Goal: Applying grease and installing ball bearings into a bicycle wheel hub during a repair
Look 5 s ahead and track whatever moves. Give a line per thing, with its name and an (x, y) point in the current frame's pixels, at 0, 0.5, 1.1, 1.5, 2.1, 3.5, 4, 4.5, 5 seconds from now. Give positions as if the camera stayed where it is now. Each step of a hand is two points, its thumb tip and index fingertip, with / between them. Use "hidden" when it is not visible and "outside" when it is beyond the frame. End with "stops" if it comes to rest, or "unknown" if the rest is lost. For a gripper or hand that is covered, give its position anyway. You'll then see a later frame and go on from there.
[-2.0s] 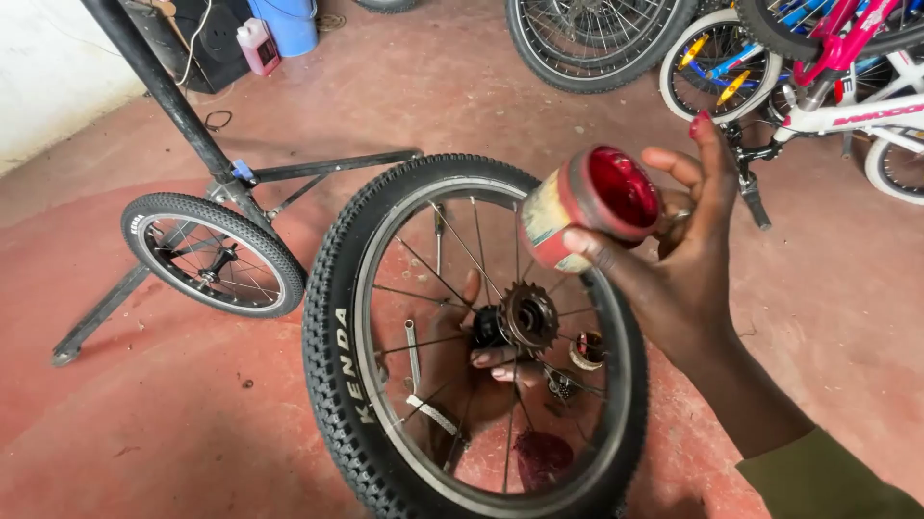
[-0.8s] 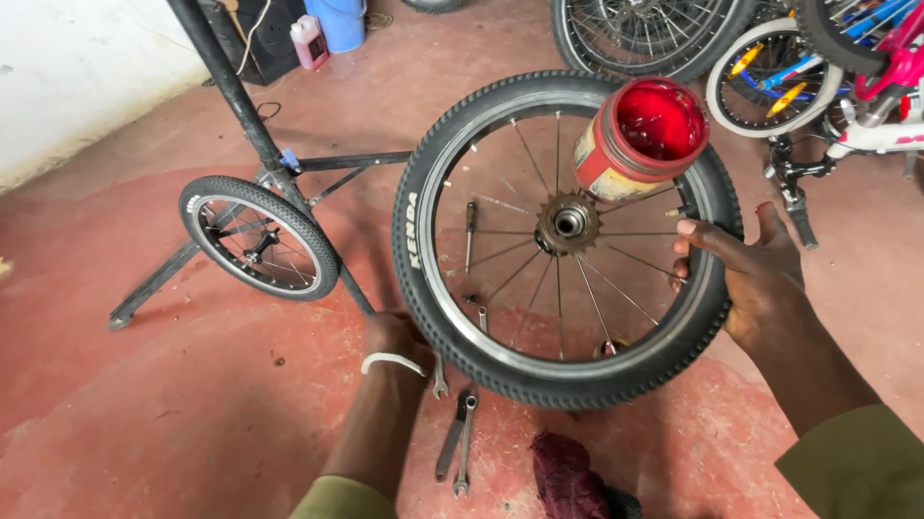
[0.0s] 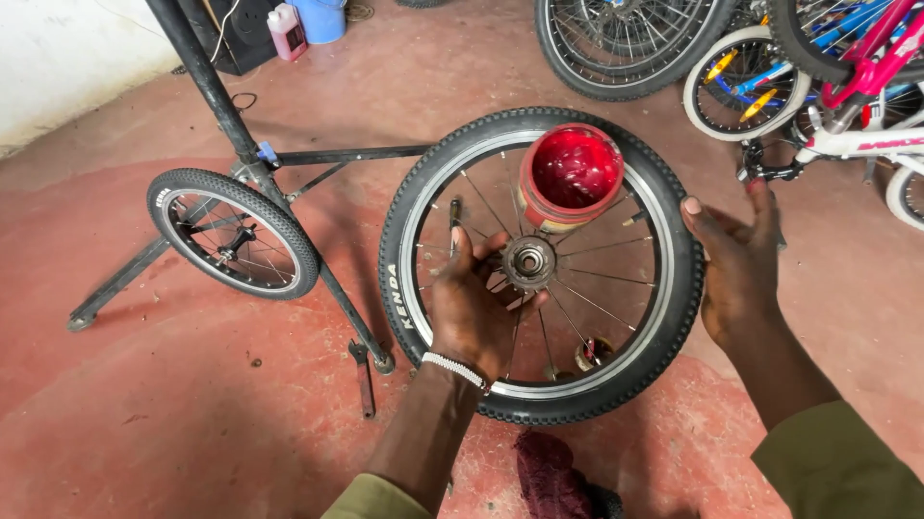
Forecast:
Kenda bicycle wheel with sprocket: (541, 265) (517, 248) (514, 261) (509, 263) (505, 282) (521, 308) (506, 318) (502, 317) (497, 316)
red grease jar: (569, 179) (569, 179) (569, 179) (569, 179) (569, 179) (598, 245) (586, 253) stops
left hand: (455, 231)/(507, 241) (461, 229)/(502, 219) (479, 233)/(515, 226) (499, 239)/(521, 232) (487, 236)/(509, 235) (506, 235)/(536, 259) (483, 231)/(531, 264) (491, 239)/(524, 272) (518, 240)/(529, 270)
right hand: (691, 212)/(749, 194) (564, 274)/(552, 246) (556, 280)/(533, 259) (549, 261)/(529, 256) (576, 255)/(606, 198) (578, 301)/(616, 246) (583, 331)/(535, 286) (587, 319)/(533, 287) (583, 329)/(568, 323)

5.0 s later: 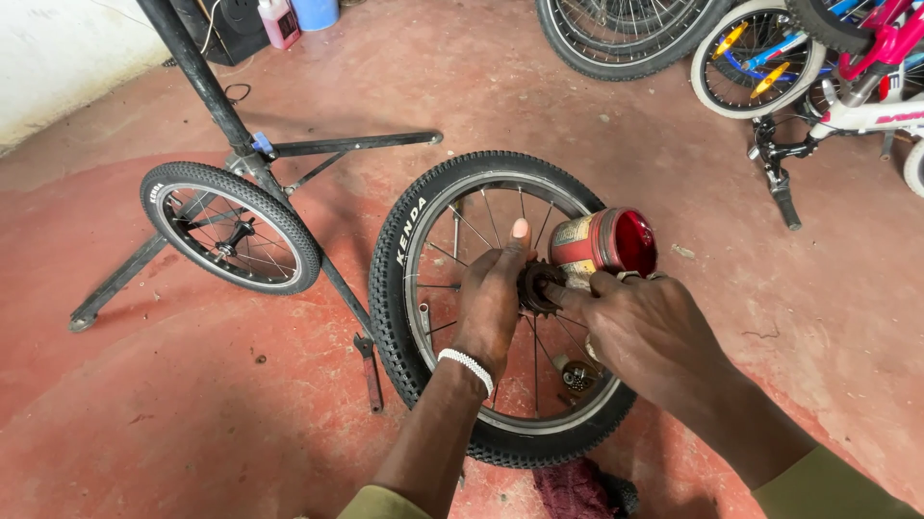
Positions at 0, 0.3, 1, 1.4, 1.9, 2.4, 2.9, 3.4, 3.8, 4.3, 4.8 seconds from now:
Kenda bicycle wheel with sprocket: (507, 307) (511, 285) (524, 303) (533, 304) (520, 297) (520, 293) (490, 311) (451, 345) (451, 344) (423, 322) (415, 319)
red grease jar: (603, 247) (603, 247) (603, 247) (603, 247) (603, 247) (593, 241) (600, 239) (655, 318) (579, 309) (538, 325) (544, 333)
left hand: (528, 226)/(539, 257) (529, 226)/(545, 251) (499, 241)/(527, 257) (492, 244)/(522, 260) (495, 242)/(517, 263) (515, 251)/(529, 266) (507, 259)/(504, 283) (458, 294)/(464, 314) (450, 314)/(457, 328) (408, 304)/(417, 314) (408, 298)/(411, 306)
right hand: (599, 318)/(582, 312) (559, 308)/(539, 304) (577, 259)/(555, 254) (547, 302)/(542, 276) (601, 228)/(613, 205) (576, 288)/(606, 288) (576, 285)/(620, 233) (643, 345)/(680, 308) (572, 334)/(604, 299) (528, 340)/(553, 311) (544, 344)/(560, 307)

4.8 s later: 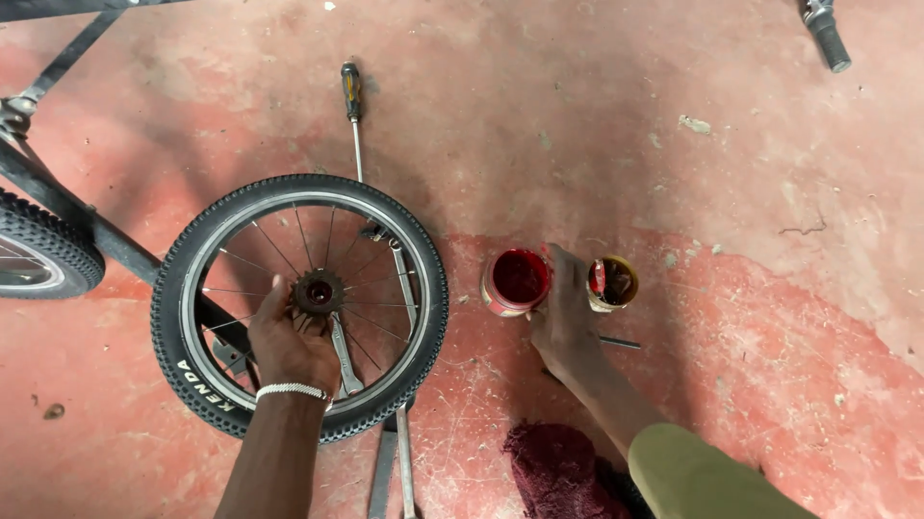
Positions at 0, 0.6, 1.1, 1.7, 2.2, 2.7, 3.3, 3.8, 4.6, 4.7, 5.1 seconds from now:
gold jar lid: (577, 344) (577, 344) (577, 344) (577, 344) (577, 344) (577, 344) (577, 344) (577, 344) (575, 345) (575, 347) (584, 306)
steel ball bearings: (575, 352) (575, 352) (575, 352) (575, 352) (575, 352) (575, 352) (575, 352) (575, 352) (571, 351) (570, 354) (576, 308)
wheel axle: (618, 342) (618, 342) (548, 360) (592, 376) stops
silver cone nut: hidden (562, 344) (562, 344) (562, 344) (550, 354) (537, 365) stops
left hand: (279, 274)/(291, 284) (471, 273)/(480, 288) (514, 344)/(522, 350) (500, 339)/(503, 342) (509, 351)/(504, 358) (514, 342)/(517, 339) (501, 354)/(498, 349) (495, 357)/(500, 355) (488, 342)/(508, 338) (492, 334)/(517, 331) (499, 302)/(523, 294)
right hand: (524, 312)/(544, 250) (602, 356)/(608, 298) (545, 370)/(573, 322) (566, 361)/(585, 305) (559, 361)/(581, 301) (536, 369)/(562, 324) (606, 359)/(604, 312) (579, 355)/(600, 319) (600, 358)/(631, 339) (597, 358)/(628, 337) (601, 333)/(627, 311)

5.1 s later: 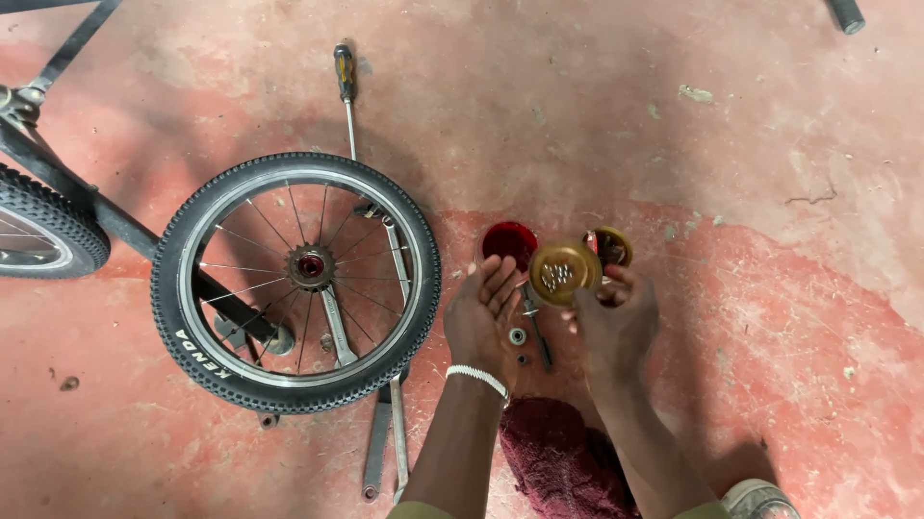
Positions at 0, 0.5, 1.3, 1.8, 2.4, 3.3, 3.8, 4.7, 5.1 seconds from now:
gold jar lid: (564, 272) (480, 208) (503, 192) (533, 170) (596, 214) (571, 348) stops
steel ball bearings: (557, 275) hidden hidden (492, 223) (474, 243) (444, 292) (452, 302) (435, 290) (415, 295)
left hand: (476, 268)/(503, 262) (448, 159)/(494, 128) (476, 141)/(525, 105) (480, 152)/(528, 119) (401, 179)/(507, 125) (418, 244)/(447, 230) (429, 253)/(457, 240) (405, 241)/(440, 212) (388, 257)/(415, 224)
right hand: (580, 298)/(607, 276) (539, 231)/(561, 171) (543, 181)/(599, 161) (573, 176)/(641, 140) (609, 211)/(633, 214) (627, 279)/(624, 260) (618, 297)/(594, 272) (489, 291)/(451, 271) (486, 302)/(436, 307)

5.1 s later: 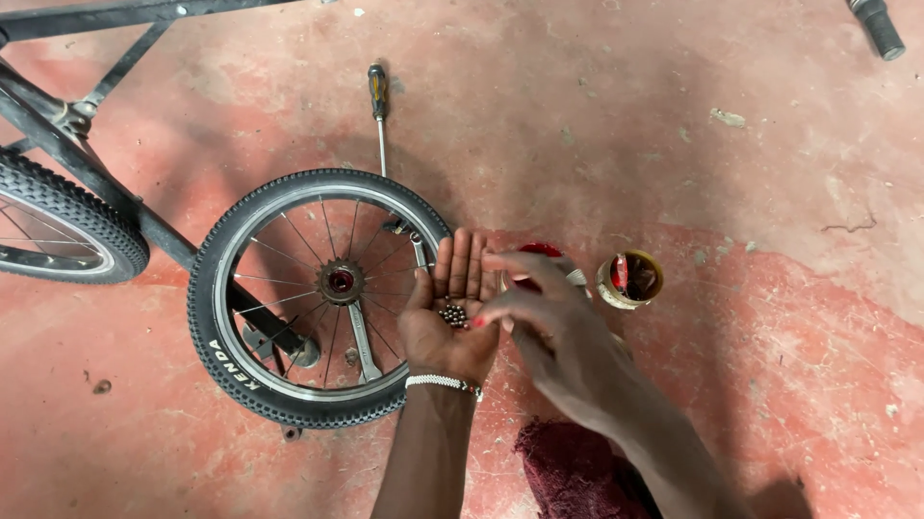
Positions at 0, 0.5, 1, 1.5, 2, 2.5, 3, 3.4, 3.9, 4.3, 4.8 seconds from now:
Kenda bicycle wheel with sprocket: (322, 298) (322, 298) (322, 298) (322, 298) (322, 298) (334, 327) (316, 318) (329, 341) hidden hidden hidden
steel ball bearings: (452, 314) (384, 355) (356, 360) (351, 360) (302, 365) (303, 367) (220, 279) (66, 440) hidden hidden hidden
left hand: (422, 273)/(450, 241) (359, 328)/(373, 320) (322, 342)/(343, 329) (318, 343)/(339, 327) (272, 347)/(296, 325) (270, 351)/(295, 328) (165, 251)/(185, 217) outside unknown
right hand: (526, 325)/(475, 328) (512, 319)/(523, 285) (506, 316)/(519, 293) (498, 315)/(531, 276) (356, 368)/(384, 272) (356, 357)/(406, 265) (339, 329)/(457, 215) unknown

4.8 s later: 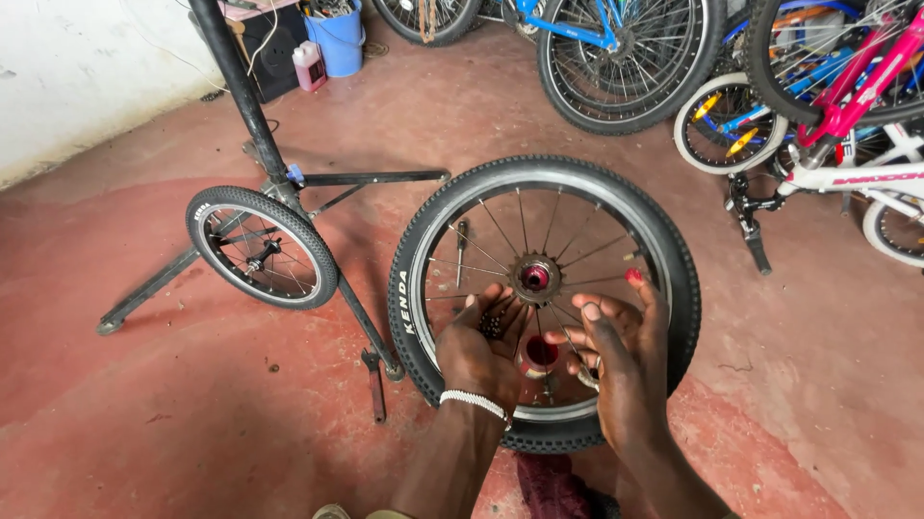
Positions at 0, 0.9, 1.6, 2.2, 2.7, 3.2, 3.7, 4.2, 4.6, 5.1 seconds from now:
Kenda bicycle wheel with sprocket: (543, 303) (536, 302) (443, 274) (459, 266) (437, 278) (452, 291) (460, 302) stops
steel ball bearings: (491, 327) (485, 321) (404, 299) (402, 293) (401, 297) (426, 304) (435, 313) (431, 313) (436, 314) (439, 312)
left hand: (470, 298)/(497, 291) (463, 301)/(486, 291) (388, 286)/(399, 276) (379, 276)/(394, 262) (386, 277)/(396, 270) (421, 283)/(429, 276) (422, 291)/(443, 285) (422, 293)/(441, 287) (430, 294)/(445, 289) (430, 290)/(442, 283)
right hand: (599, 309)/(625, 276) (573, 310)/(586, 272) (468, 467)/(459, 462) (457, 507)/(451, 495) (512, 458)/(517, 451) (570, 425)/(569, 414) (578, 425)/(593, 408) (567, 433)/(567, 441) (567, 441)/(570, 441) (592, 411)/(594, 405)

